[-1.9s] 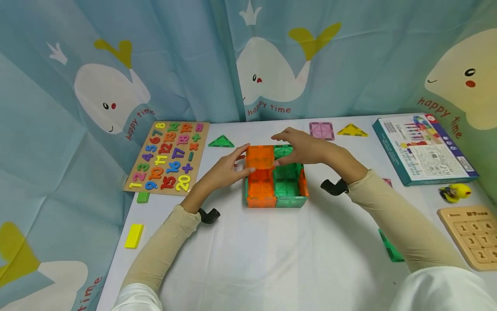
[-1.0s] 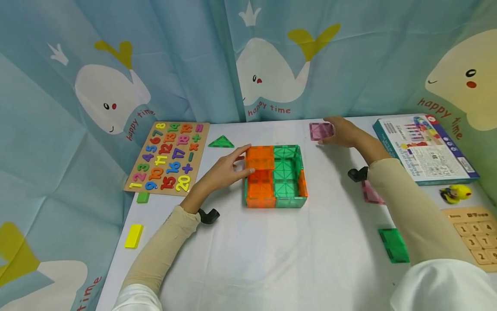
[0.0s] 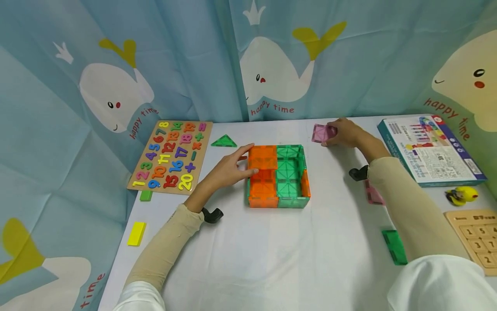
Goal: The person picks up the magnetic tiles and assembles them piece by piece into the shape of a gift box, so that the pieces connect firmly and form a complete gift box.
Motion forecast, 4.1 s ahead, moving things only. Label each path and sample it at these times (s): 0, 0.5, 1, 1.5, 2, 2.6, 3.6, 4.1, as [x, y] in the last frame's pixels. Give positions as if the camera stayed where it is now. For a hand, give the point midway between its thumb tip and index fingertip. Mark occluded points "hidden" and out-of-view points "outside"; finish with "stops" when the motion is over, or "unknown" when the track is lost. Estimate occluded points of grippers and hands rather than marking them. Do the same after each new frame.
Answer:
pink square magnetic tile: [324, 134] [319, 134] [304, 144] [291, 157] stops
pink square magnetic tile: [374, 194] [374, 194] [374, 194] [374, 194] [374, 194] [374, 194] [381, 191] [370, 181]
left hand: [266, 157] [266, 157] [266, 157] [266, 157] [265, 157] [265, 157] [261, 172] [261, 173]
right hand: [335, 135] [329, 135] [314, 145] [301, 159] [299, 158] [316, 147] [396, 197] [388, 186]

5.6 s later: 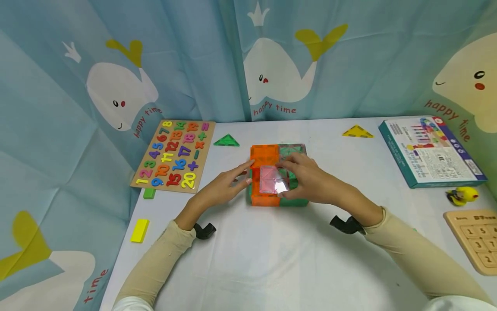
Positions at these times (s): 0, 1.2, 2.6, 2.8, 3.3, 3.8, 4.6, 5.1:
green square magnetic tile: hidden hidden [395, 233] [383, 219] [374, 214] [339, 183] [296, 181] [295, 181]
right hand: [288, 181] [283, 183] [403, 232] [389, 219] [387, 216] [352, 187] [308, 182] [308, 181]

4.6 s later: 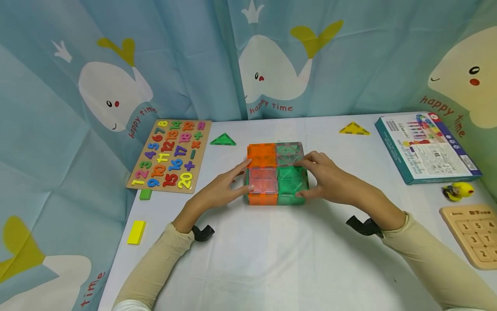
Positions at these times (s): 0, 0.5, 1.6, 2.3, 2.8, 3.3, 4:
green triangular magnetic tile: [223, 140] [223, 140] [226, 140] [227, 142] [254, 156] [261, 161] [260, 162]
yellow triangular magnetic tile: [354, 129] [354, 129] [352, 128] [347, 139] [348, 144] [347, 150] [304, 157]
left hand: [262, 173] [260, 171] [235, 135] [234, 142] [262, 158] [270, 164] [265, 165]
right hand: [305, 180] [305, 180] [367, 126] [358, 138] [360, 144] [354, 149] [309, 160]

